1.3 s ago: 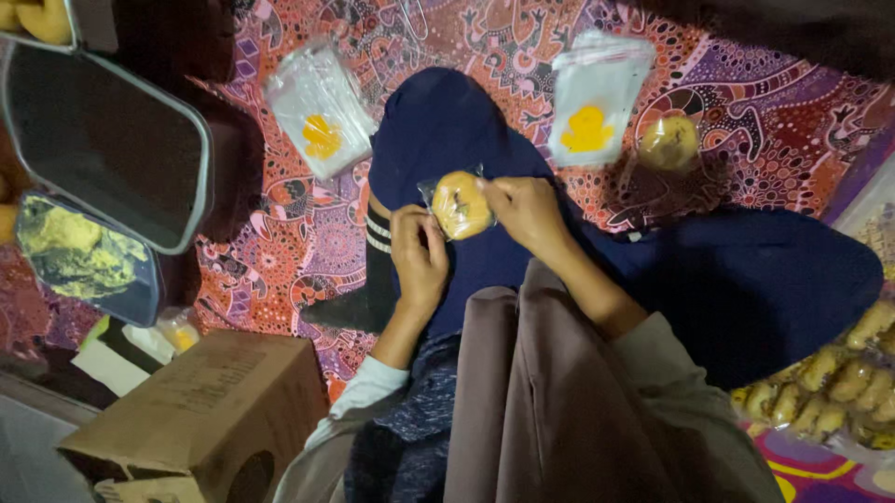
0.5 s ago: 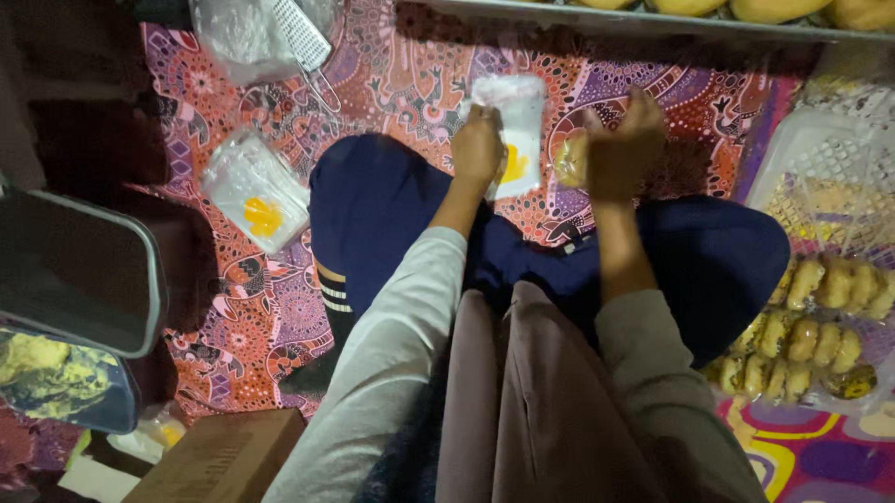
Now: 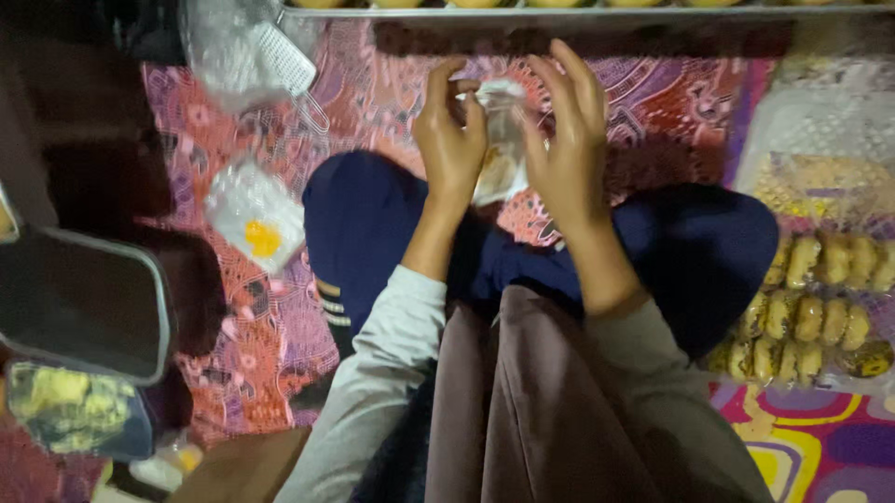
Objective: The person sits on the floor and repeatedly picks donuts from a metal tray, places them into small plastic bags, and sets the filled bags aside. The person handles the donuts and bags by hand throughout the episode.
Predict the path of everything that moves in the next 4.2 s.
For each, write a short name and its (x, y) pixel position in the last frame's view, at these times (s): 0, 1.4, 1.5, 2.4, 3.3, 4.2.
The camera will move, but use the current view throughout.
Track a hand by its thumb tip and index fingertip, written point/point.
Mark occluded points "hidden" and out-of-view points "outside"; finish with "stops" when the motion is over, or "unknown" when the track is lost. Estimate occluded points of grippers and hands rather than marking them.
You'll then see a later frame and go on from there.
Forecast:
chocolate sprinkle donut: hidden outside (616, 28) (368, 279) (344, 260) (367, 208)
small clear bag with yellow logo: (495, 140) outside outside (366, 271) (335, 251) (370, 207)
left hand: (471, 95)/(463, 58) (612, 4)/outside (608, 132)/(531, 33) (336, 251)/(344, 250) (313, 255)/(311, 237) (350, 241)/(355, 246)
right hand: (526, 120)/(534, 88) (636, 24)/outside (589, 57)/outside (367, 269)/(376, 266) (375, 236)/(368, 188) (412, 193)/(421, 192)

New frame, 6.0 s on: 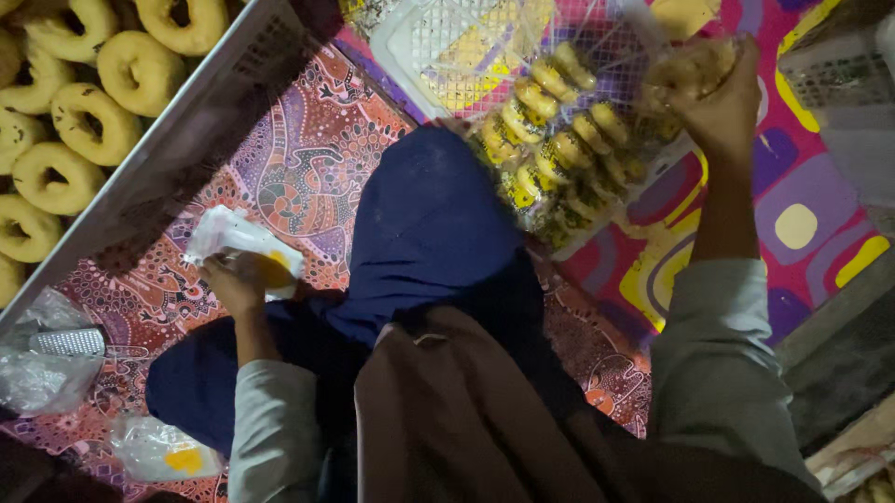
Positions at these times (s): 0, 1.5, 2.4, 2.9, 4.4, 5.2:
bagged donut: (691, 78) (648, 152) hidden hidden hidden hidden
bagged donut: (691, 73) (651, 146) hidden hidden hidden hidden
chocolate sprinkle donut: (688, 67) (654, 141) hidden hidden hidden hidden
small clear bag with yellow logo: (688, 67) (654, 141) hidden hidden hidden hidden
small clear bag with yellow logo: (249, 251) (249, 251) (246, 247) (203, 172) (46, 199) (211, 366)
chocolate sprinkle donut: hidden hidden hidden hidden (22, 266) (164, 431)
left hand: (242, 252)/(219, 254) (239, 261)/(235, 262) (204, 277)/(184, 269) (138, 279)/(67, 261) outside (205, 415)/(184, 420)
right hand: (667, 95)/(737, 42) (635, 150)/(645, 142) (238, 274)/(219, 262) (218, 234)/(158, 205) (89, 275)/outside (193, 407)/(164, 397)

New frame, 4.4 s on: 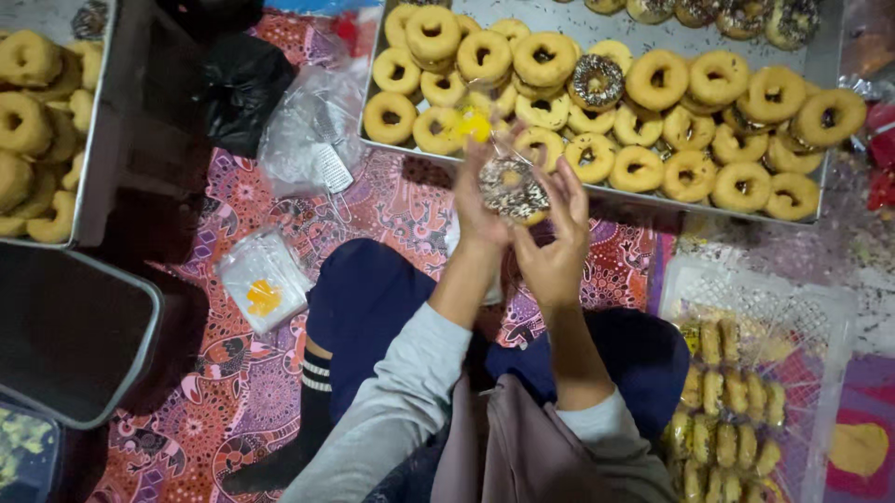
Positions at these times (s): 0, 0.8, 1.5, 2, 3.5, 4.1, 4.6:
small clear bag with yellow logo: (489, 142) (397, 297) (376, 336) (379, 350) (533, 281) (553, 305) (553, 305)
chocolate sprinkle donut: (513, 189) (380, 316) (355, 353) (365, 362) (532, 281) (553, 305) (553, 305)
small clear bag with yellow logo: hidden hidden (476, 284) (476, 284) (476, 284) (470, 285) (431, 222)
left hand: (469, 142)/(507, 126) (406, 337)/(400, 325) (356, 329)/(361, 320) (356, 337)/(353, 323) (468, 277)/(464, 254) (448, 256)/(445, 238) (437, 203)/(430, 176)
right hand: (517, 225)/(535, 170) (416, 327)/(404, 298) (350, 340)/(325, 324) (366, 350)/(356, 334) (546, 271)/(548, 260) (490, 269)/(496, 246) (446, 276)/(437, 253)

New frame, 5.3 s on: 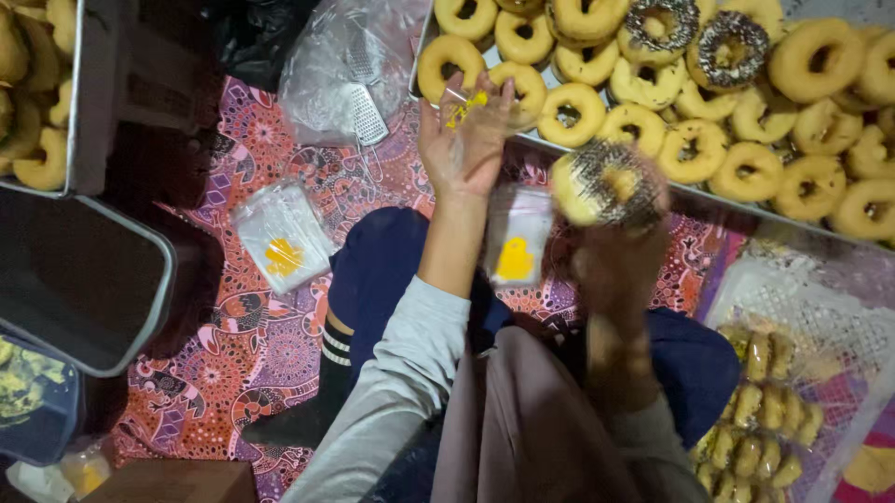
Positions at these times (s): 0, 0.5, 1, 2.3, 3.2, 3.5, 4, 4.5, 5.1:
small clear bag with yellow logo: (468, 112) (529, 177) (410, 296) (425, 333) (596, 272) (606, 288) stops
chocolate sprinkle donut: (608, 186) (536, 182) (407, 302) (425, 343) (596, 272) (606, 288) stops
small clear bag with yellow logo: (519, 238) (519, 238) (519, 238) (519, 238) (519, 238) (527, 261) (580, 215) (493, 156) (528, 167)
chocolate sprinkle donut: (660, 22) (660, 22) hidden hidden hidden hidden hidden hidden (542, 192)
left hand: (419, 98)/(457, 76) (548, 239)/(475, 185) (454, 322)/(455, 318) (392, 304)/(404, 299) (517, 248)/(521, 242) (534, 258)/(520, 234) (558, 257)/(537, 220) (448, 134)/(469, 129) (500, 205)/(502, 154)
right hand: (593, 188)/(640, 141) (530, 199)/(557, 140) (459, 296)/(442, 264) (444, 303)/(428, 299) (592, 253)/(614, 241) (550, 253)/(549, 243) (560, 251)/(570, 219) (637, 104)/(702, 69) (521, 218)/(555, 173)

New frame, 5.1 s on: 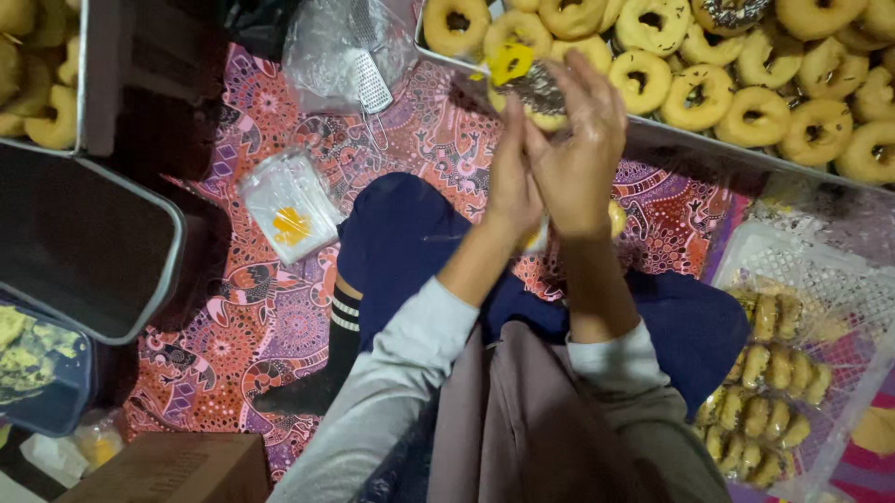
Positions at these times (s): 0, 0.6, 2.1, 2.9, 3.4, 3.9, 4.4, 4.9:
small clear bag with yellow logo: (597, 235) (597, 235) (597, 235) (597, 235) (597, 235) (597, 235) (603, 227) (724, 286)
chocolate sprinkle donut: (597, 235) (597, 235) (597, 235) (597, 235) (597, 235) (597, 235) (603, 227) (724, 286)
small clear bag with yellow logo: (614, 219) (614, 219) (614, 219) (614, 219) (614, 219) (614, 219) (604, 220) (723, 280)
chocolate sprinkle donut: (614, 219) (614, 219) (614, 219) (614, 219) (614, 219) (614, 219) (604, 220) (723, 280)
small clear bag with yellow logo: (520, 77) (417, 272) (408, 248) (406, 272) (407, 264) (497, 229) (600, 212) (709, 271)
chocolate sprinkle donut: (533, 92) (415, 288) (407, 270) (406, 286) (406, 265) (498, 229) (601, 212) (710, 272)
left hand: (490, 106)/(493, 63) (391, 247)/(408, 241) (405, 246)/(386, 228) (377, 254)/(393, 258) (376, 266)/(379, 280) (486, 246)/(483, 250) (592, 213)/(575, 208) (604, 225)/(602, 202)
right hand: (513, 123)/(543, 65) (425, 277)/(426, 269) (452, 232)/(446, 227) (444, 256)/(441, 244) (428, 244)/(434, 252) (517, 215)/(514, 208) (609, 204)/(629, 203) (715, 294)/(739, 259)

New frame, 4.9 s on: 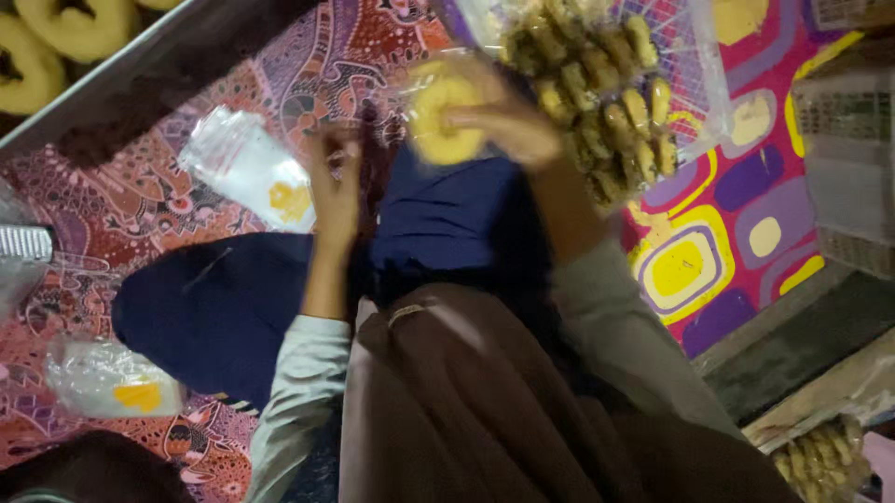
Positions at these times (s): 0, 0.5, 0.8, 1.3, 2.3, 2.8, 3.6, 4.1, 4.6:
small clear bag with yellow logo: (450, 123) (678, 150) hidden hidden hidden hidden hidden hidden hidden
chocolate sprinkle donut: (450, 123) (678, 150) hidden hidden hidden hidden hidden hidden hidden
small clear bag with yellow logo: (447, 116) (678, 146) hidden hidden hidden hidden hidden hidden hidden
chocolate sprinkle donut: (447, 116) (678, 146) hidden hidden hidden hidden hidden hidden hidden
small clear bag with yellow logo: (445, 108) (677, 142) hidden hidden hidden hidden hidden hidden hidden
chocolate sprinkle donut: (445, 108) (677, 142) hidden hidden hidden hidden hidden hidden hidden
small clear bag with yellow logo: (255, 170) (255, 170) (243, 159) (205, 242) (31, 232) (2, 264) (160, 387) (186, 387) (204, 364)
chocolate sprinkle donut: hidden hidden hidden hidden outside (32, 252) (177, 393) (197, 379) (213, 368)
left hand: (338, 153)/(320, 131) (252, 165)/(247, 169) (296, 183)/(295, 164) (154, 219)/(101, 208) outside outside (132, 388)/(138, 371) (168, 370)/(166, 352) (117, 423)/(125, 386)
right hand: (464, 126)/(456, 69) (646, 143)/(684, 112) (496, 108)/(534, 43) (209, 234)/(164, 213) outside (80, 278)/outside (146, 391)/(136, 391) (135, 390)/(72, 405) (209, 343)/(181, 333)

